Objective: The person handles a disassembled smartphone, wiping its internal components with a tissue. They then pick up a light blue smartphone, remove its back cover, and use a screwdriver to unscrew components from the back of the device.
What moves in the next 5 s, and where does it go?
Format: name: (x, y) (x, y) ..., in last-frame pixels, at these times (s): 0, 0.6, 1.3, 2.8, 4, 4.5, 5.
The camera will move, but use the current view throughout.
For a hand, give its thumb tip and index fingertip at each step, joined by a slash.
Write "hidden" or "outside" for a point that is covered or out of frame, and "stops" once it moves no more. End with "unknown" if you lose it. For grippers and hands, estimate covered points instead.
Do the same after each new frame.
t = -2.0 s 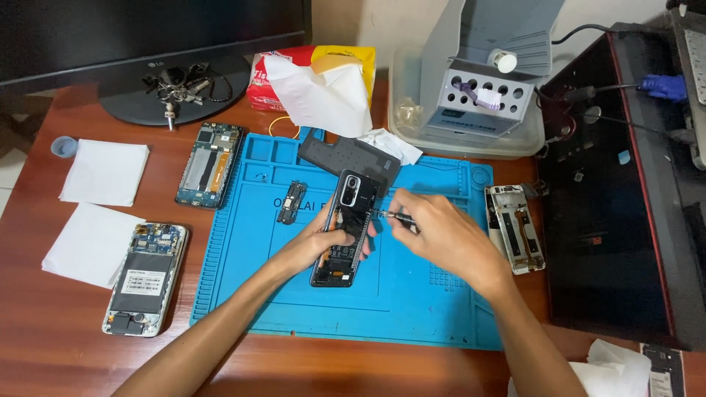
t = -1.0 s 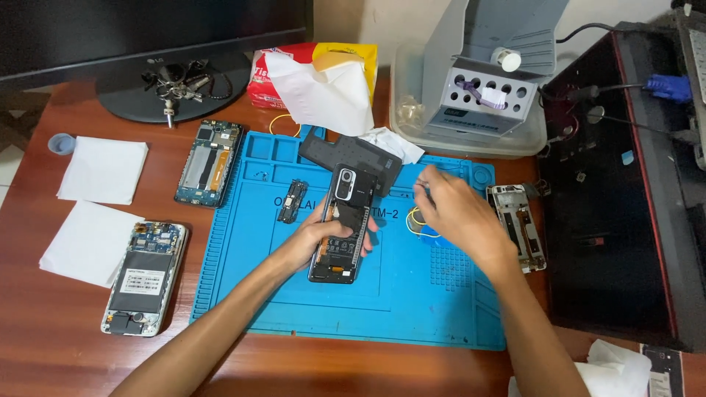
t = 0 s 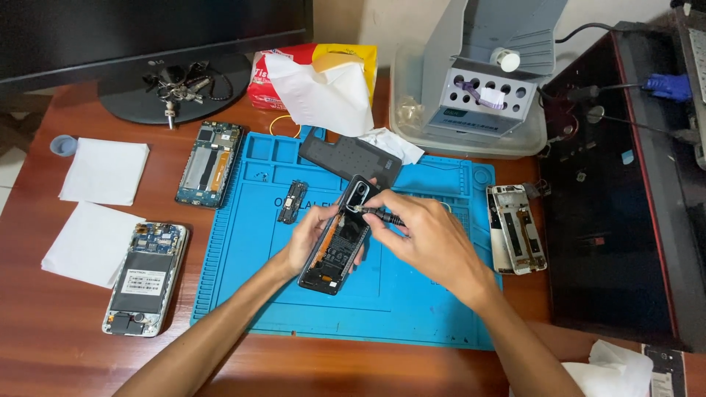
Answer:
black precision screwdriver: (389, 217) (392, 220) (397, 227) (417, 199) (407, 199) (399, 208) (399, 209)
left hand: (345, 208)/(374, 213) (348, 204)/(369, 248) (344, 205)/(376, 240) (323, 185)/(373, 213) (341, 234)/(375, 204) (344, 238)/(375, 209) (348, 235)/(376, 212)
right hand: (369, 218)/(369, 207) (387, 212)/(394, 242) (386, 229)/(387, 219) (419, 196)/(411, 198) (396, 206)/(394, 194) (386, 213)/(383, 202) (385, 216)/(386, 209)

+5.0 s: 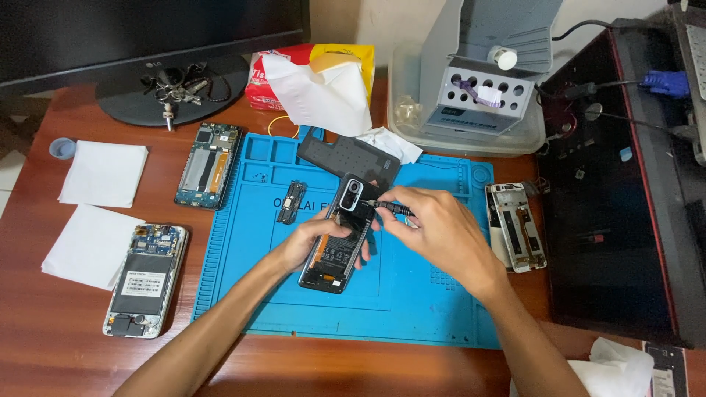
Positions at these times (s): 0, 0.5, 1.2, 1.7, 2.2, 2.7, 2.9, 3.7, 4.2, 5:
black precision screwdriver: (397, 208) (393, 213) (401, 220) (400, 219) (407, 215) (419, 197) (416, 195) (410, 198) (408, 201) (408, 208)
left hand: (347, 235)/(375, 211) (357, 235)/(377, 214) (364, 236)/(378, 224) (360, 235)/(378, 227) (356, 232)/(377, 219) (352, 230)/(377, 217) (351, 230)/(376, 216) (347, 234)/(377, 211) (348, 235)/(377, 219) (354, 238)/(377, 227)
right hand: (384, 215)/(384, 208) (393, 199)/(414, 242) (386, 216)/(395, 207) (382, 223)/(388, 204) (404, 220)/(396, 213) (428, 198)/(414, 192) (423, 193)/(413, 191) (400, 206)/(394, 195) (403, 206)/(392, 198) (399, 212)/(408, 198)

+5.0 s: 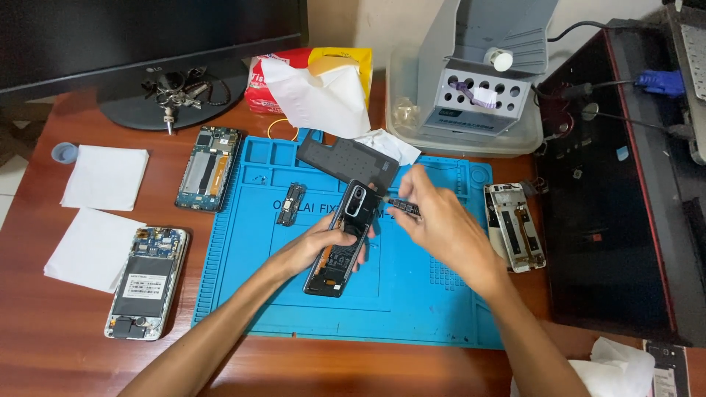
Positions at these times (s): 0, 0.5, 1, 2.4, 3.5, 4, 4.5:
black smartphone with exposed back: (342, 239) (342, 239) (342, 240) (313, 214) (314, 213) (316, 216) (273, 231)
black precision screwdriver: (406, 207) (406, 206) (408, 208) (415, 197) (418, 207) (264, 122) (280, 132)
left hand: (353, 238)/(376, 227) (353, 240)/(375, 230) (352, 240)/(377, 227) (314, 197)/(353, 192) (310, 193)/(347, 189) (314, 209)/(351, 208) (280, 224)/(320, 231)
right hand: (397, 211)/(405, 198) (397, 202)/(402, 200) (395, 212)/(400, 196) (422, 195)/(409, 192) (395, 219)/(396, 216) (243, 140)/(254, 136) (260, 153)/(264, 144)

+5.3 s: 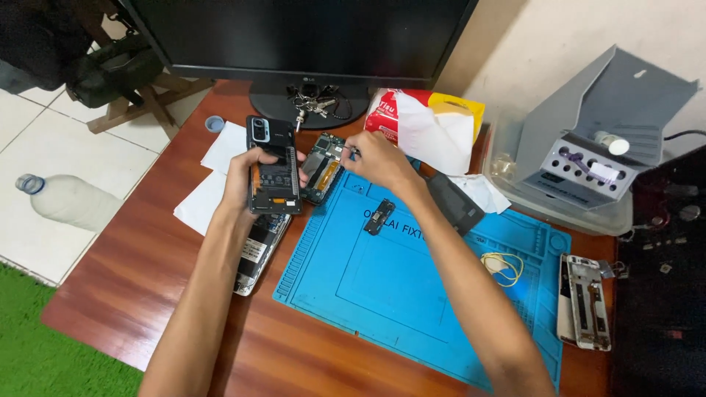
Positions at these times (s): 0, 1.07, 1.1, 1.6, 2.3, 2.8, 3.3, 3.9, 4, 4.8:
black smartphone with exposed back: (272, 165) (439, 247) (440, 246) (443, 250) (438, 249) (443, 249) stops
black precision screwdriver: (353, 151) (523, 251) (522, 250) (529, 240) (538, 247) (526, 244) (518, 244) (507, 242) (512, 247) (518, 251)
left hand: (275, 159)/(304, 149) (459, 240)/(466, 228) (460, 240)/(465, 228) (459, 248)/(473, 252) (443, 252)/(472, 261) (455, 250)/(476, 255) (445, 217)/(466, 260) stops
right hand: (345, 161)/(347, 161) (511, 252)/(507, 244) (509, 251)/(504, 244) (509, 237)/(507, 232) (513, 245)/(510, 232) (510, 246)/(509, 241) (507, 245)/(516, 249) (509, 241)/(505, 246) (504, 254)/(509, 236) (511, 255)/(505, 247)

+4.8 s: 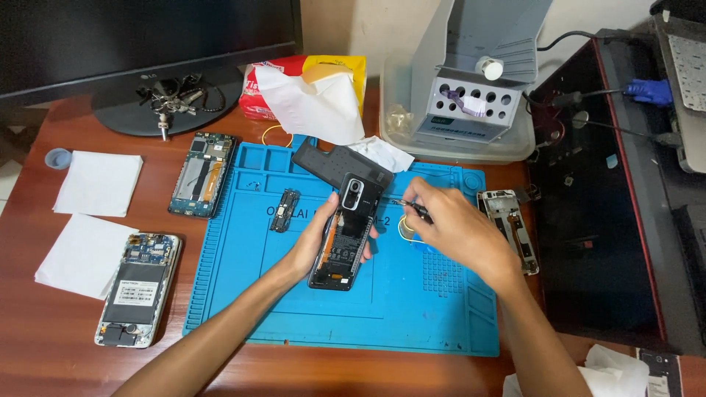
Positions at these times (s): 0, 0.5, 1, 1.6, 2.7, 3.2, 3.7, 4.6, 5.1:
black smartphone with exposed back: (345, 233) (344, 232) (343, 232) (345, 236) (350, 237) (356, 241) stops
black precision screwdriver: (418, 210) (412, 204) (416, 190) (405, 202) (412, 200) (423, 205) (416, 207) stops
left hand: (334, 191)/(378, 233) (332, 187)/(380, 232) (332, 188)/(378, 231) (339, 203)/(377, 193) (349, 211)/(372, 184) (354, 219)/(374, 187) (359, 221)/(376, 189) (371, 222)/(384, 187) (368, 216)/(380, 183)
right hand: (411, 216)/(406, 208) (411, 203)/(399, 200) (415, 197)/(407, 194) (392, 208)/(383, 195) (393, 205)/(387, 189) (406, 200)/(413, 213) (398, 215)/(407, 197) (404, 206)/(404, 208) (399, 208)/(400, 196)

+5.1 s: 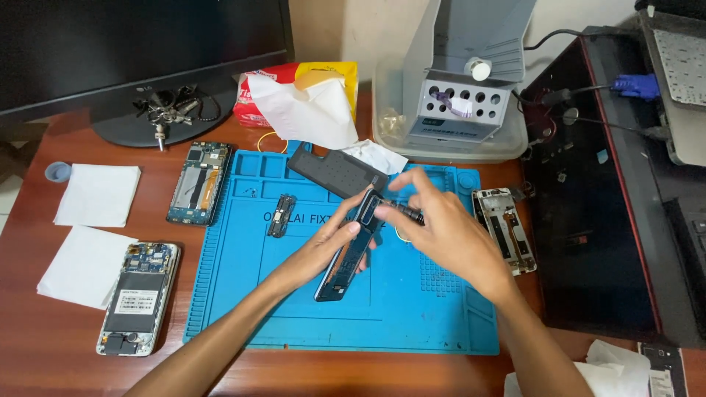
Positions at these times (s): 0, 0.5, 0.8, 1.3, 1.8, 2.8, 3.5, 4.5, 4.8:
left hand: (361, 220)/(372, 187) (357, 224)/(374, 191) (352, 220)/(371, 190) (347, 211)/(368, 186) (338, 203)/(362, 186) (338, 212)/(367, 195) (348, 216)/(371, 192) stops
right hand: (391, 212)/(392, 199) (396, 207)/(396, 222) (403, 220)/(397, 211) (414, 202)/(410, 214) (410, 197)/(400, 204) (385, 221)/(382, 206) (393, 214)/(401, 219) (379, 223)/(392, 202) (385, 218)/(404, 216)

